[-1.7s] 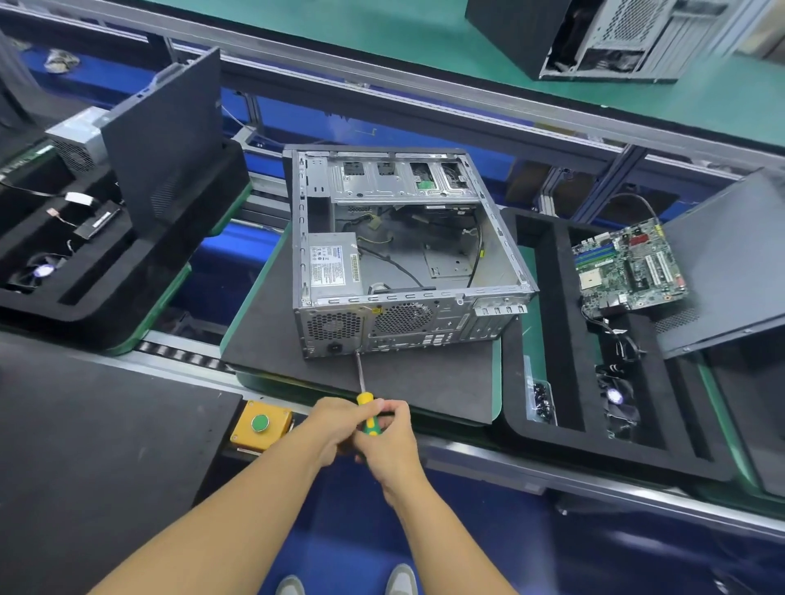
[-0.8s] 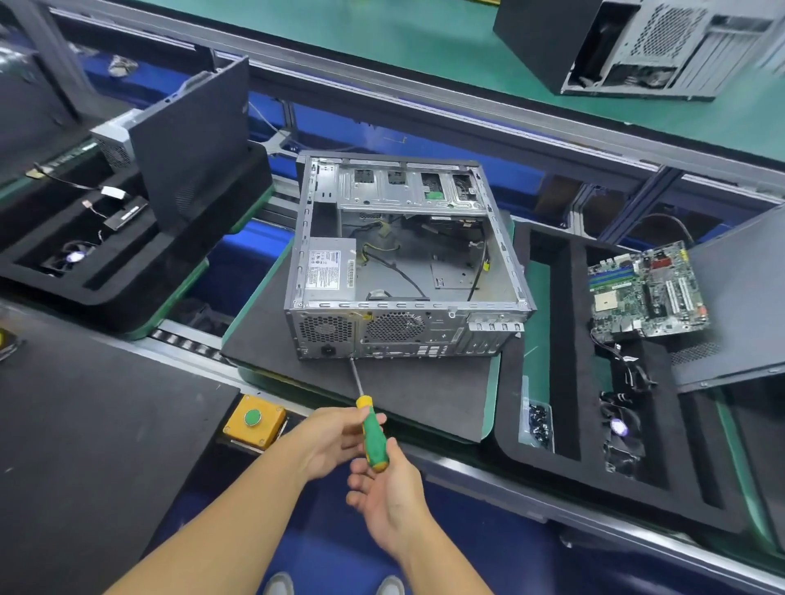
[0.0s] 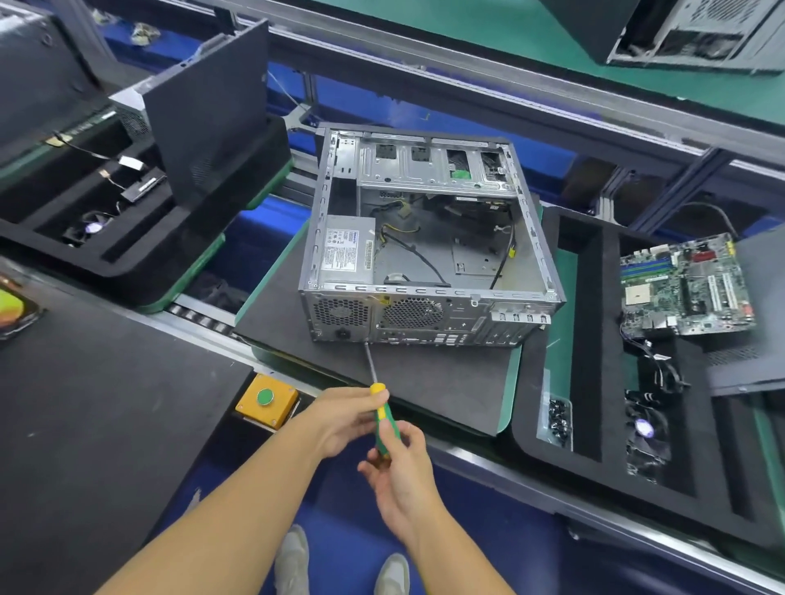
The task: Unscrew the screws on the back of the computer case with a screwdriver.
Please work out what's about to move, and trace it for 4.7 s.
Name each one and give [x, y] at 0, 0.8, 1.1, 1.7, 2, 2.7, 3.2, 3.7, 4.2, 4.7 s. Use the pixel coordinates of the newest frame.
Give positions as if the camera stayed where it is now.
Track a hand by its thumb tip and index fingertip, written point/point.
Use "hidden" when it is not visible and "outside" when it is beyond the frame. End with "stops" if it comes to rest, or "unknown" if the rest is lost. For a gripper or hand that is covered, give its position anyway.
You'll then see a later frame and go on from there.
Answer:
green and yellow screwdriver: [381, 404] [376, 401] [375, 401] [376, 399] [375, 403] [600, 414] [648, 436] [414, 417] [327, 403] [320, 397]
left hand: [390, 394]/[389, 397] [383, 391]/[386, 395] [377, 394]/[371, 385] [368, 341]/[361, 345] [367, 339]/[366, 346] [552, 404]/[554, 416] [569, 393]/[577, 386] [352, 368]/[367, 364] [327, 370]/[334, 376] [325, 367]/[332, 369]
right hand: [379, 422]/[378, 424] [383, 417]/[367, 422] [381, 413]/[363, 421] [363, 427]/[382, 417] [364, 432]/[380, 421] [592, 426]/[578, 432] [638, 446]/[627, 447] [415, 426]/[402, 432] [326, 404]/[315, 416] [319, 402]/[305, 412]

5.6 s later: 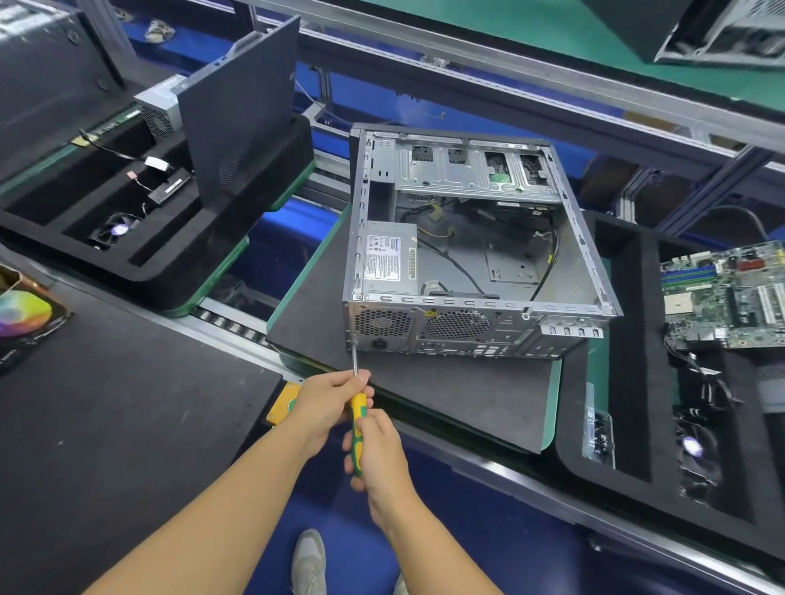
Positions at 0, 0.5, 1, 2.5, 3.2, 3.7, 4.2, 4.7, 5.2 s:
left hand: [365, 375]/[372, 377] [364, 375]/[371, 377] [364, 373]/[372, 384] [361, 394]/[366, 394] [376, 398]/[377, 403] [360, 400]/[364, 392] [357, 407]/[357, 397] [371, 411]/[365, 415] [373, 403]/[372, 410]
right hand: [360, 420]/[342, 422] [358, 415]/[342, 424] [357, 417]/[340, 422] [370, 439]/[341, 448] [372, 442]/[355, 444] [368, 441]/[344, 440] [363, 435]/[335, 442] [342, 442]/[343, 444] [360, 443]/[347, 447]

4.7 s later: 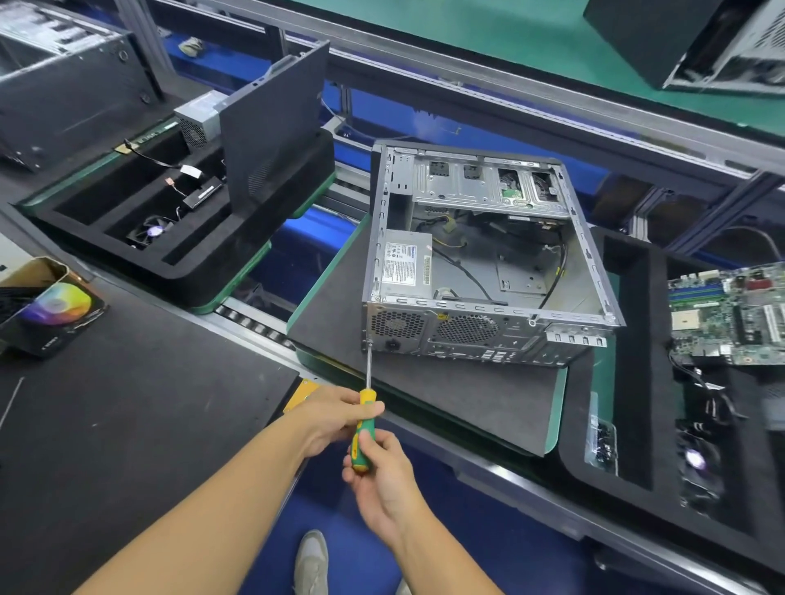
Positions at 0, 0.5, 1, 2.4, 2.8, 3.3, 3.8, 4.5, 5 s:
green and yellow screwdriver: [367, 409] [369, 412] [370, 412] [370, 410] [372, 411] [371, 411] [381, 409] [414, 430] [655, 436]
left hand: [384, 407]/[377, 412] [385, 399]/[384, 407] [372, 403]/[375, 399] [388, 404]/[386, 411] [374, 404]/[381, 401] [375, 398]/[377, 396] [378, 346]/[374, 352] [356, 362]/[367, 366] [585, 430]/[589, 443]
right hand: [356, 435]/[356, 437] [372, 436]/[359, 440] [378, 439]/[353, 440] [366, 441]/[365, 449] [378, 438]/[355, 437] [376, 435]/[354, 433] [364, 441]/[384, 423] [407, 471]/[406, 456] [630, 434]/[606, 430]

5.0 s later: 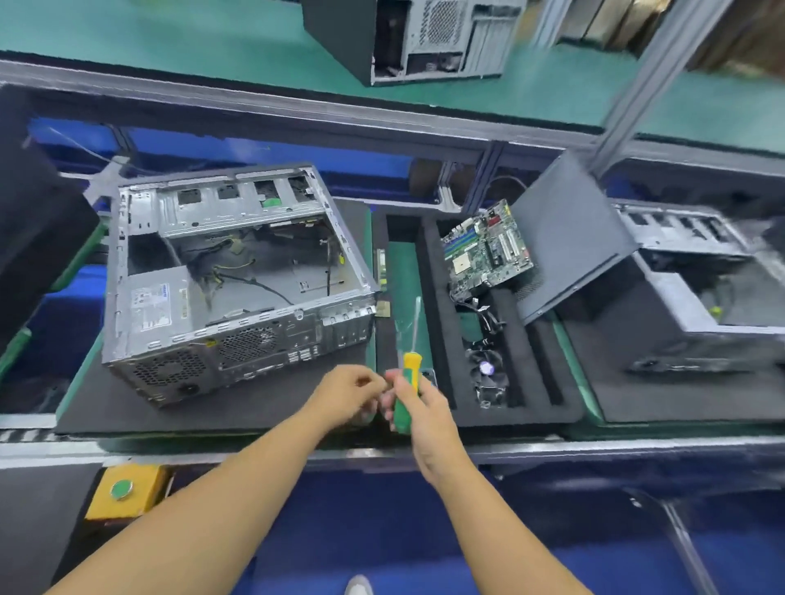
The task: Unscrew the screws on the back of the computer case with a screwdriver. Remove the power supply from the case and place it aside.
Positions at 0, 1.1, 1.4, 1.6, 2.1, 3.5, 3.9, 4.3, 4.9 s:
green and yellow screwdriver: [411, 371] [380, 341] [345, 340] [317, 324] [278, 254] hidden hidden hidden [293, 324]
gray metal power supply: [159, 307] [159, 307] [159, 307] [159, 307] [159, 307] [167, 297] [157, 283] [153, 294] [154, 299]
left hand: [381, 387]/[383, 397] [236, 325]/[231, 301] [221, 362]/[199, 288] [190, 367]/[181, 283] [200, 362]/[177, 283] [169, 396]/[171, 312] [148, 337]/[173, 299] [130, 317]/[93, 271] [152, 335]/[132, 276]
right hand: [391, 377]/[380, 382] [367, 351]/[365, 358] [324, 352]/[322, 361] [291, 336]/[287, 345] [278, 259]/[284, 257] [155, 289]/[172, 287] [165, 272]/[164, 260] [160, 323]/[141, 279] [178, 330]/[141, 270]

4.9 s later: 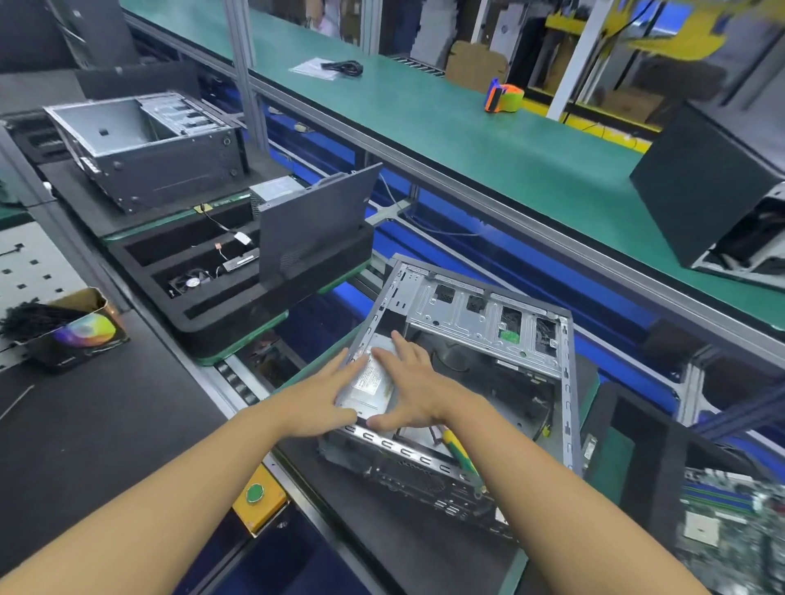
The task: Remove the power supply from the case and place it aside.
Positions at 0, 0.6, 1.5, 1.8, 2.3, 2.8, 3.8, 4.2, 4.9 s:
gray metal power supply: [372, 380] [370, 365] [429, 373] [469, 350] [626, 276] outside outside [716, 440] [667, 436]
left hand: [353, 418]/[370, 354] [359, 402]/[354, 332] [426, 384]/[404, 338] [468, 402]/[437, 308] [641, 351]/[574, 218] outside [622, 425]/[622, 424] [596, 428]/[601, 435] [598, 428]/[602, 440]
right hand: [371, 422]/[377, 346] [366, 414]/[372, 324] [422, 383]/[462, 317] [451, 341]/[503, 297] [723, 244]/[731, 247] outside outside [703, 439]/[742, 393] [650, 413]/[700, 399]

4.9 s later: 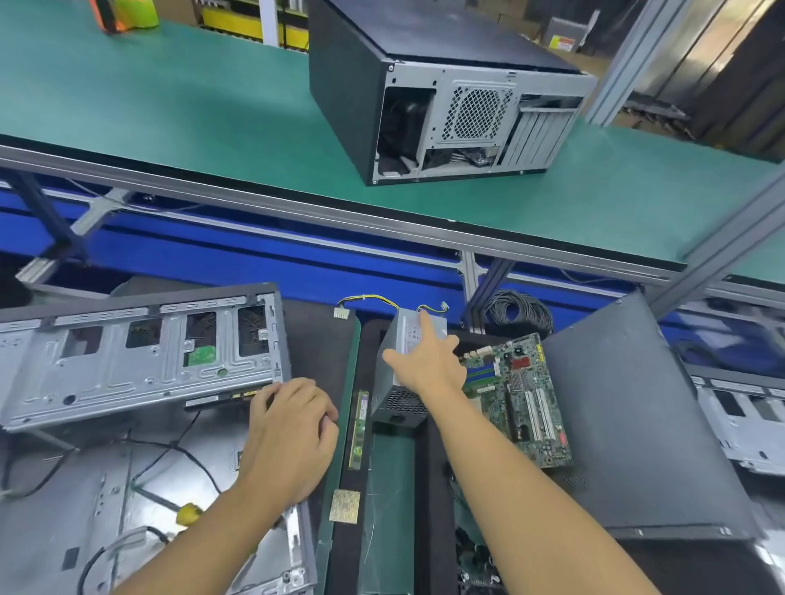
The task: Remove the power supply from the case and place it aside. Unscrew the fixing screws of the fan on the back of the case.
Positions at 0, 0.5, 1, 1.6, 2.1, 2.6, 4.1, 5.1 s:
green and yellow screwdriver: [188, 514] [188, 514] [188, 514] [188, 514] [188, 514] [187, 523] outside outside
gray metal power supply: [408, 366] [405, 389] [407, 382] [409, 384] [406, 391] stops
left hand: [323, 419]/[334, 428] [321, 419]/[331, 430] [321, 417]/[332, 431] [271, 467]/[288, 469] outside outside outside outside
right hand: [387, 353]/[424, 312] [375, 390]/[412, 349] [383, 379]/[413, 347] [383, 419]/[393, 395] [164, 592]/outside [204, 544]/[216, 525] outside outside

